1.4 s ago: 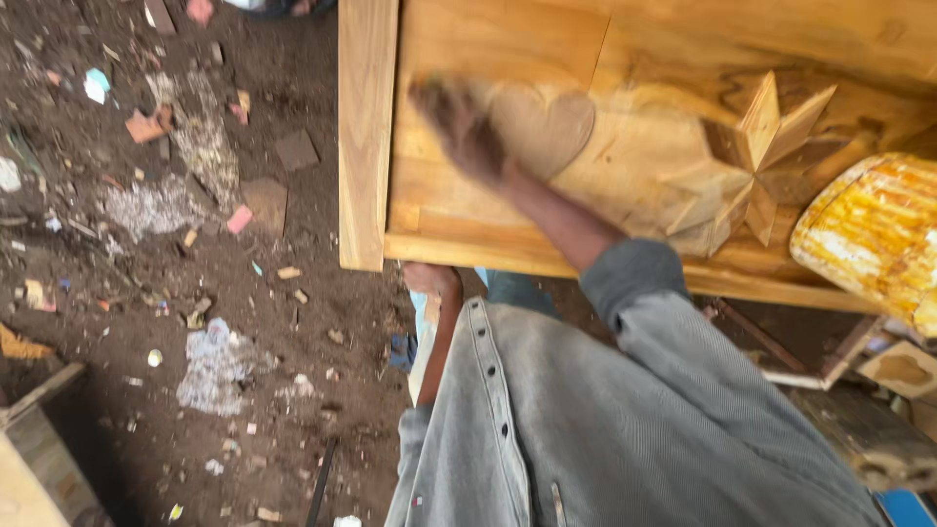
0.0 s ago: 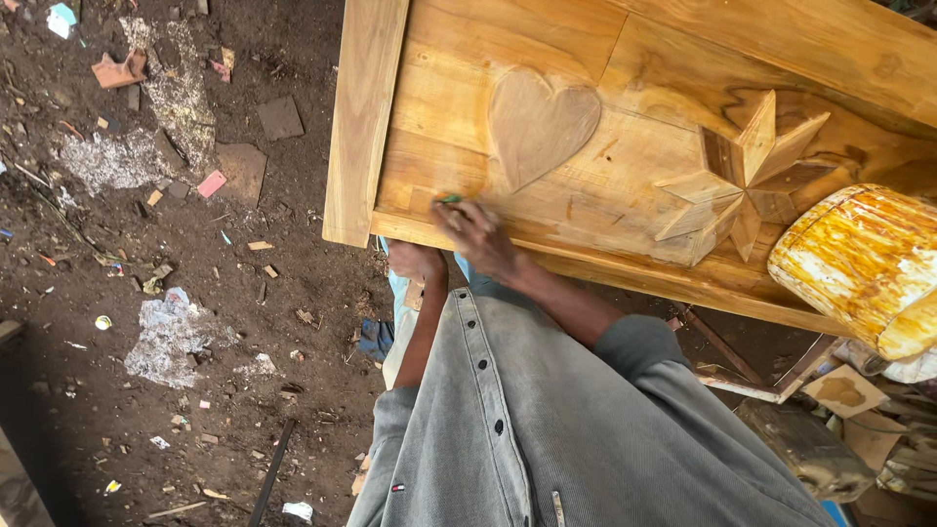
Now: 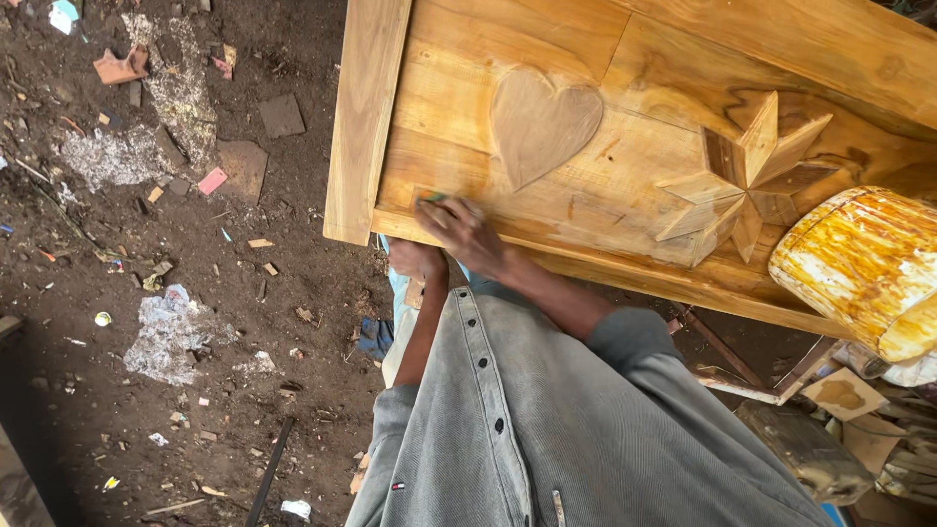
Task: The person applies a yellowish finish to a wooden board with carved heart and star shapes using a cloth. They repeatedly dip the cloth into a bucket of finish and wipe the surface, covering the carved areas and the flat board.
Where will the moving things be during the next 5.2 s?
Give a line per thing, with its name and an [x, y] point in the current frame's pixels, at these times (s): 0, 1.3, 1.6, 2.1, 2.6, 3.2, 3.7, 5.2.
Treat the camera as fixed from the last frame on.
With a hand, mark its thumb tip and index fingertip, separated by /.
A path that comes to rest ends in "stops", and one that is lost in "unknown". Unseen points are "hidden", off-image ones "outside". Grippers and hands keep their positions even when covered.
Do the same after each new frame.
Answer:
small crumpled green and orange cloth: [435, 201] [404, 186] [574, 217] [877, 227] [880, 221] [884, 215] [916, 218] [891, 238]
left hand: [409, 212]/[401, 231] [399, 198]/[385, 220] [360, 199]/[374, 211] [365, 275]/[368, 278] [385, 276]/[384, 277] [377, 282]/[371, 282] [373, 280]/[376, 277] [379, 275]/[376, 275]
right hand: [442, 219]/[419, 200] [407, 199]/[382, 178] [586, 231]/[568, 207] [881, 228]/[908, 212] [780, 193]/[792, 175] [883, 225]/[911, 210] [912, 242]/[936, 215] [870, 243]/[904, 217]

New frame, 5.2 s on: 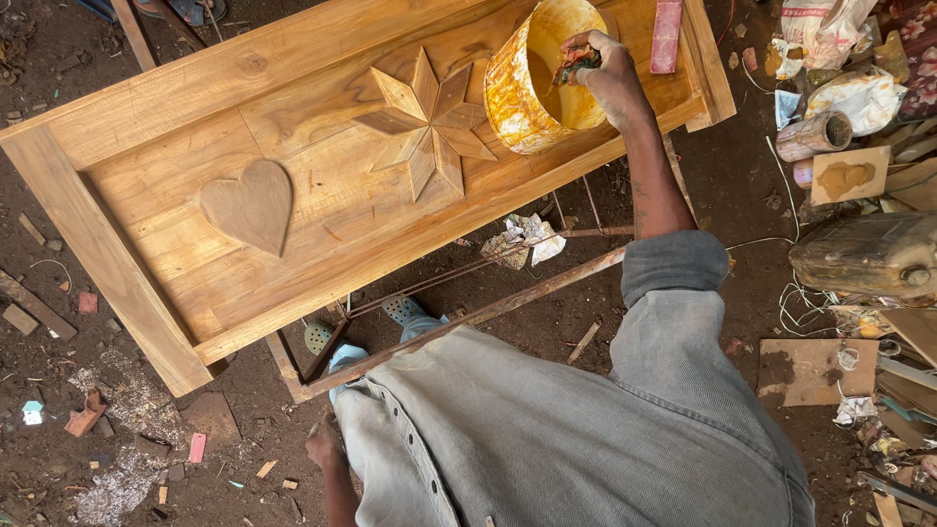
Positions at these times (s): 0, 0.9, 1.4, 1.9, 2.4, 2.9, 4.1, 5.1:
small crumpled green and orange cloth: [577, 63] [583, 66] [594, 53] [597, 55] [600, 57] [307, 192] [302, 216] [228, 199]
left hand: [329, 409]/[332, 412] [331, 409]/[325, 417] [333, 410]/[328, 416] [331, 410]/[334, 413] [334, 415]/[340, 417] [340, 459]/[349, 454] [328, 488]/[338, 477] [350, 494]/[358, 488]
right hand: [575, 77]/[562, 47] [598, 68]/[570, 57] [603, 50]/[586, 54] [683, 31]/[666, 21] [597, 69]/[590, 40] [310, 199]/[292, 185] [320, 226]/[289, 227] [235, 201]/[205, 200]

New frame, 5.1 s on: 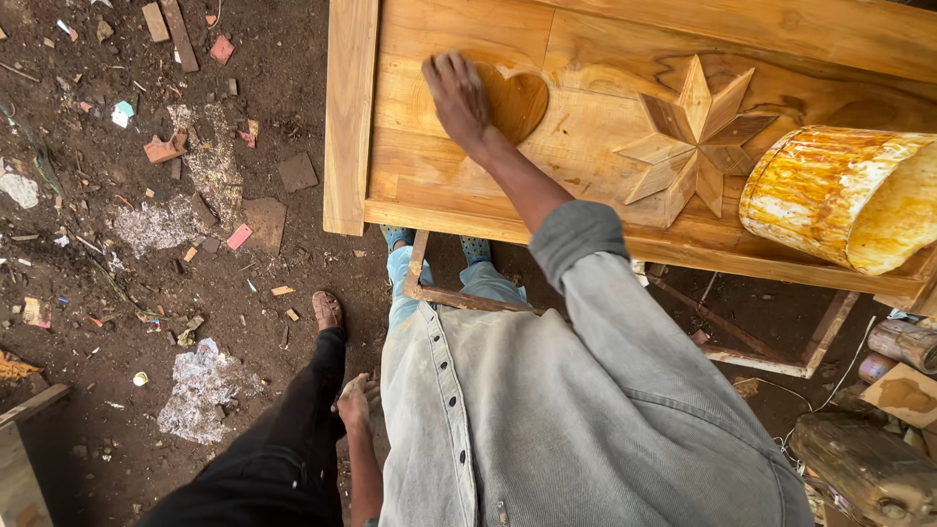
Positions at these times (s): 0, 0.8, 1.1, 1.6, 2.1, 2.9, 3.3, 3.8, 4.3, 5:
small crumpled green and orange cloth: [444, 66] [445, 120] [464, 158] [412, 183] [484, 165] [529, 114] [485, 65] [475, 64] [410, 74] [530, 139]
left hand: [362, 371]/[368, 369] [353, 338]/[360, 336] [348, 337]/[357, 333] [347, 349]/[359, 342] [348, 341]/[357, 336] [351, 331]/[357, 329] [358, 344]/[367, 344] [349, 341]/[355, 338] [353, 336]/[359, 337] [345, 330]/[352, 327]
right hand: [448, 72]/[426, 53] [452, 132]/[433, 108] [472, 180]/[454, 150] [417, 195]/[398, 182] [490, 173]/[471, 155] [530, 117]/[535, 98] [492, 52]/[475, 50] [493, 63]/[471, 52] [404, 69]/[406, 72] [553, 145]/[525, 136]

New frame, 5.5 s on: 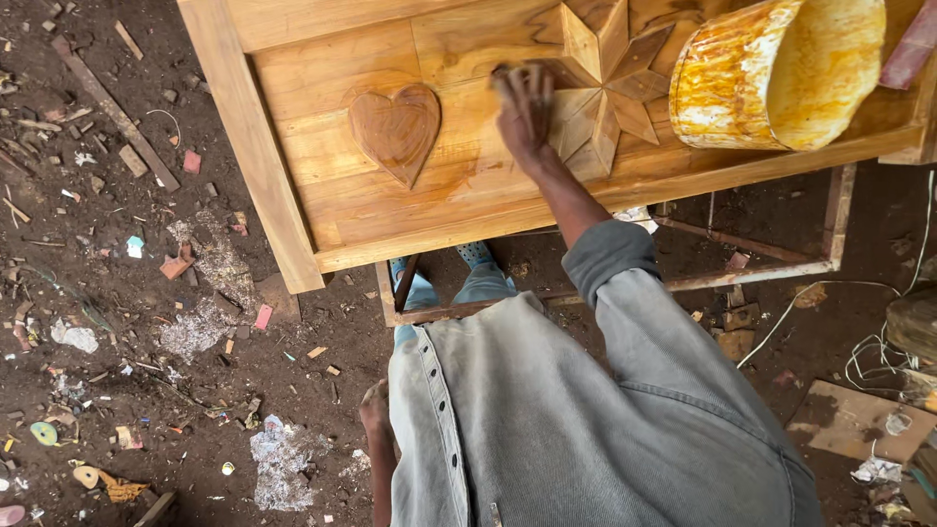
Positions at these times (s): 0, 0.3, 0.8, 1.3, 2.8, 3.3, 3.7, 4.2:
small crumpled green and orange cloth: [505, 76] [530, 82] [533, 85] [502, 101] [497, 120] [513, 131] [504, 140] [541, 97]
left hand: [382, 373]/[389, 372] [376, 358]/[383, 357] [380, 366]/[385, 364] [365, 361]/[372, 356] [374, 365]/[382, 362] [380, 357]/[385, 357] [382, 366]/[386, 365] [381, 356]/[386, 354]
right hand: [516, 101]/[496, 81] [536, 103]/[527, 72] [541, 112]/[537, 83] [515, 121]/[493, 97] [510, 140]/[491, 129] [536, 148]/[515, 125] [519, 143]/[505, 137] [555, 99]/[539, 97]

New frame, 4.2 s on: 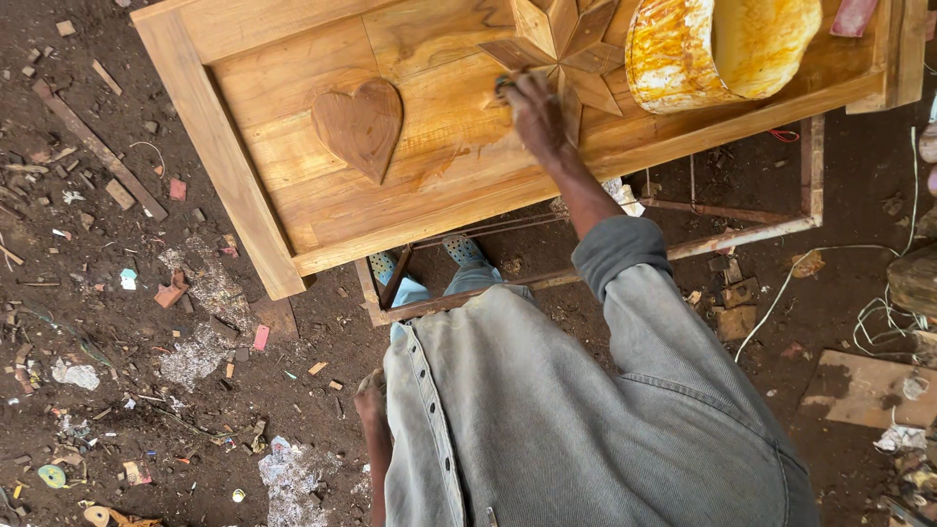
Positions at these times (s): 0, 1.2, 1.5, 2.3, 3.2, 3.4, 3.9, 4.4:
small crumpled green and orange cloth: [507, 86] [596, 87] [557, 84] [553, 122] [492, 113] [488, 106] [484, 53] [485, 117]
left hand: [376, 362]/[383, 360] [400, 385]/[402, 379] [394, 378]/[400, 373] [409, 386]/[413, 382] [406, 378]/[410, 375] [408, 378]/[415, 374] [402, 371]/[406, 366] [412, 378]/[416, 372]
right hand: [521, 87]/[505, 87] [609, 102]/[597, 82] [564, 98]/[556, 67] [566, 130]/[550, 122] [500, 121]/[487, 116] [500, 114]/[488, 100] [477, 67]/[466, 41] [500, 120]/[479, 117]

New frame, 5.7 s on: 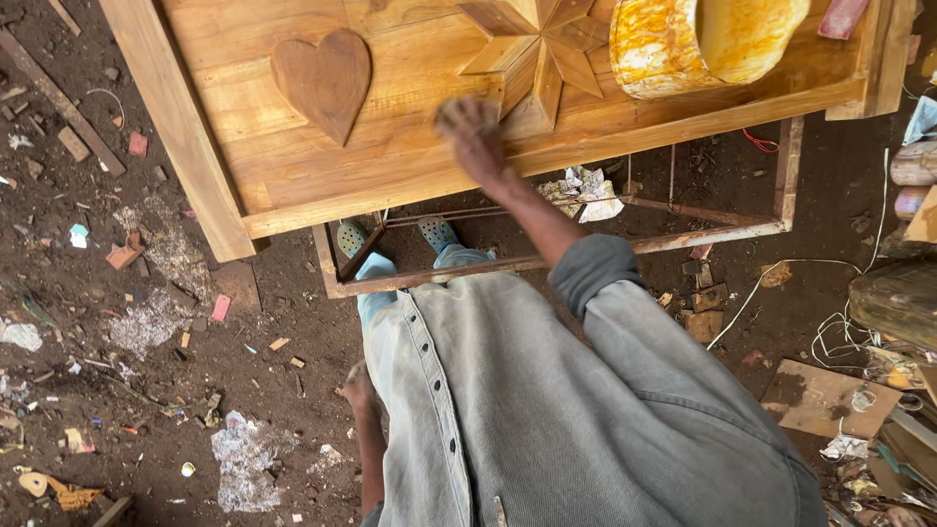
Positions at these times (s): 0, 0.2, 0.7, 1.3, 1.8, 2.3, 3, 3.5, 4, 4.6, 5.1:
small crumpled green and orange cloth: [451, 116] [473, 96] [475, 126] [445, 146] [534, 106] [505, 117] [513, 114] [513, 110] [516, 112] [511, 114] [483, 100]
left hand: [365, 360]/[371, 355] [359, 353]/[366, 348] [362, 360]/[367, 355] [362, 346]/[369, 343] [368, 353]/[372, 348] [354, 344]/[361, 341] [347, 335]/[346, 336] [344, 326]/[343, 327] [343, 316]/[350, 313] [345, 328]/[346, 326] [344, 321]/[341, 321]
right hand: [471, 129]/[438, 130] [469, 104]/[451, 95] [484, 132]/[464, 130] [460, 147]/[442, 150] [542, 127]/[532, 116] [516, 118]/[504, 94] [533, 118]/[537, 70] [530, 103]/[529, 70] [524, 114]/[532, 75] [517, 120]/[534, 80] [488, 125]/[474, 85]

